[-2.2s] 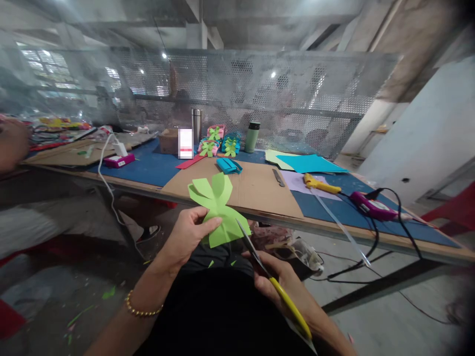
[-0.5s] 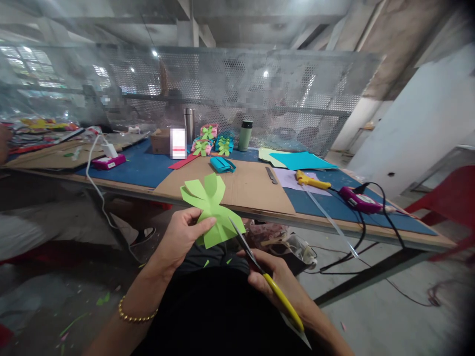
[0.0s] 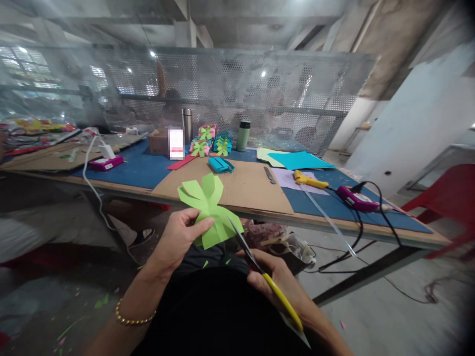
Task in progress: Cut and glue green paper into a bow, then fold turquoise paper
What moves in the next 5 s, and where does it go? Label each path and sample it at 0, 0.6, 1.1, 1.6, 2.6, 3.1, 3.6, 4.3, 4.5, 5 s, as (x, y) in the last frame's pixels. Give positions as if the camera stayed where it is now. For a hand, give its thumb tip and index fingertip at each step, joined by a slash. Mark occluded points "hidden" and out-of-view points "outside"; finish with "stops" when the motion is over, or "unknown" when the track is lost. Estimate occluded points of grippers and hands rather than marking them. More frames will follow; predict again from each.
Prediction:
green paper bow cutout: (209, 210) (209, 209) (210, 209) (211, 210) (214, 213) (219, 215) (220, 218) (222, 225) stops
yellow-handled scissors: (263, 273) (263, 273) (265, 273) (268, 273) (271, 272) (271, 271) (274, 270) (276, 272) stops
left hand: (217, 220)/(216, 218) (217, 220)/(216, 217) (216, 219)/(216, 217) (217, 220)/(214, 223) (220, 225)/(213, 232) (221, 227)/(217, 232) (222, 230)/(219, 235) (220, 239)/(211, 244) (220, 240)/(207, 244) (220, 243)/(205, 247)
right hand: (245, 275)/(238, 261) (245, 274)/(239, 262) (247, 276)/(240, 263) (252, 283)/(244, 269) (254, 284)/(246, 265) (258, 284)/(247, 271) (258, 284)/(254, 274) (262, 290)/(259, 280) (264, 294)/(261, 282) unknown

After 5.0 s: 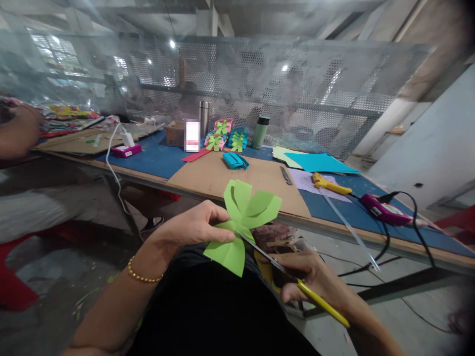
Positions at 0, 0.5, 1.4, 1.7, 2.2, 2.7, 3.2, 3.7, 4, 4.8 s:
green paper bow cutout: (240, 225) (239, 225) (223, 192) (224, 194) (224, 195) (224, 192) (224, 193) (226, 194) (226, 195) (228, 198)
yellow-handled scissors: (293, 279) (294, 280) (272, 275) (267, 273) stops
left hand: (236, 239)/(220, 241) (236, 239)/(224, 242) (230, 203)/(225, 208) (232, 205)/(229, 207) (232, 205)/(230, 207) (233, 204)/(231, 207) (234, 205)/(230, 209) (236, 205)/(230, 208) (236, 207)/(230, 208) (238, 208)/(235, 210)

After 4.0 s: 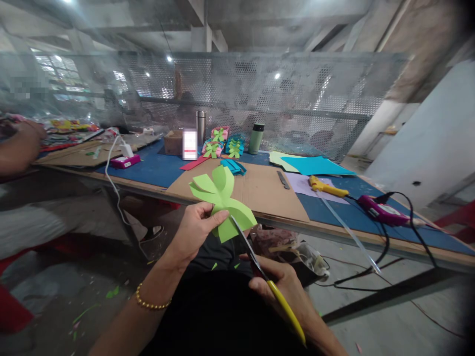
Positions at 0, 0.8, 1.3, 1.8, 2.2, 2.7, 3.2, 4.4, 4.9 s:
green paper bow cutout: (223, 203) (225, 206) (225, 206) (227, 208) (227, 209) stops
left hand: (233, 214)/(228, 215) (236, 215)/(232, 217) (235, 215)/(233, 216) (236, 218)/(235, 218) (236, 220)/(237, 218) (236, 222)/(239, 218) (237, 222)/(238, 218) (237, 223)/(239, 219) (235, 226)/(239, 224)

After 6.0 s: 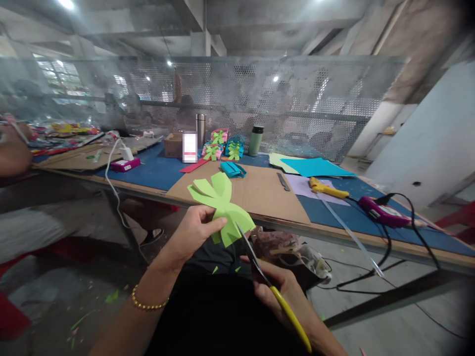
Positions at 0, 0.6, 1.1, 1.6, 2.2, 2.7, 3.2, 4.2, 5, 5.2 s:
yellow-handled scissors: (269, 285) (269, 285) (268, 285) (266, 284) (266, 283) (266, 283) (266, 284) (266, 284) (292, 264) (295, 261)
left hand: (231, 221)/(233, 219) (233, 221)/(235, 221) (232, 222)/(234, 221) (236, 225)/(238, 223) (236, 225)/(239, 223) (238, 227)/(241, 222) (238, 227)/(241, 222) (236, 227)/(240, 221) (232, 222)/(235, 214) (236, 227)/(240, 218)
right hand: (253, 287)/(240, 266) (251, 286)/(240, 269) (248, 288)/(240, 263) (248, 286)/(239, 263) (247, 286)/(239, 264) (247, 283)/(240, 272) (248, 284)/(240, 269) (249, 287)/(242, 274) (275, 255)/(264, 247) (274, 249)/(269, 240)

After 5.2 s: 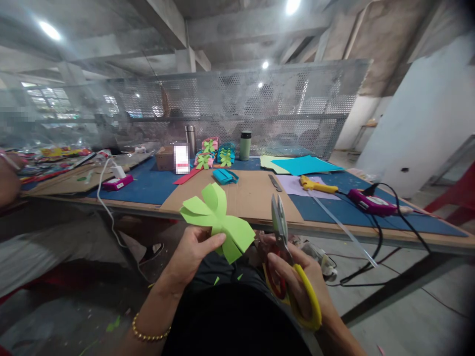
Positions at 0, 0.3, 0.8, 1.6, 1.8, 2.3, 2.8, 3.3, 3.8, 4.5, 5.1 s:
green paper bow cutout: (218, 222) (222, 224) (216, 220) (205, 209) (211, 215) (214, 222) (215, 226) (210, 223) (209, 222) (213, 225) (215, 228)
yellow-handled scissors: (289, 261) (290, 268) (284, 229) (258, 209) (260, 216) (261, 221) (261, 224) (264, 233) (287, 291) (271, 287) (271, 286)
left hand: (228, 235)/(232, 224) (233, 240)/(236, 232) (225, 233)/(229, 223) (217, 216)/(216, 205) (224, 225)/(225, 213) (218, 225)/(213, 207) (218, 227)/(210, 208) (212, 222)/(204, 205) (211, 223)/(203, 208) (215, 228)/(208, 213) (216, 228)/(208, 212)
right hand: (268, 252)/(263, 243) (267, 263)/(259, 246) (274, 229)/(272, 216) (251, 208)/(244, 197) (237, 218)/(239, 199) (236, 225)/(237, 205) (237, 229)/(237, 207) (247, 235)/(247, 217) (269, 297)/(257, 286) (251, 289)/(248, 289) (252, 289)/(249, 295)

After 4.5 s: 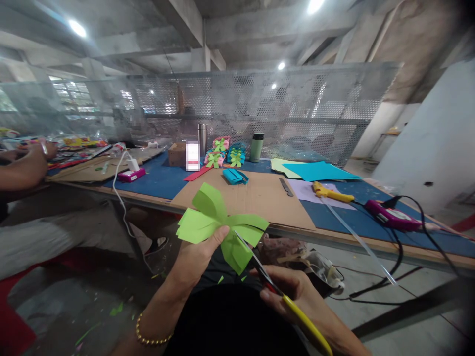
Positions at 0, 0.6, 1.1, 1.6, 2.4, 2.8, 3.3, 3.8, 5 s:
green paper bow cutout: (224, 224) (226, 227) (226, 226) (226, 227) (214, 215) (219, 223) (220, 225) (223, 228) (227, 234)
yellow-handled scissors: (280, 293) (281, 292) (281, 293) (281, 293) (289, 288) (282, 290) (280, 294) (281, 293) (287, 299)
left hand: (226, 227)/(219, 211) (228, 228)/(219, 210) (229, 227)/(222, 214) (228, 228)/(220, 213) (220, 216)/(208, 200) (224, 225)/(217, 210) (226, 225)/(221, 213) (229, 226)/(222, 212) (231, 235)/(227, 216)
right hand: (259, 292)/(255, 291) (261, 293)/(256, 297) (260, 291)/(261, 303) (261, 294)/(251, 294) (269, 285)/(258, 273) (262, 295)/(250, 277) (261, 299)/(247, 281) (262, 296)/(252, 284) (269, 307)/(255, 286)

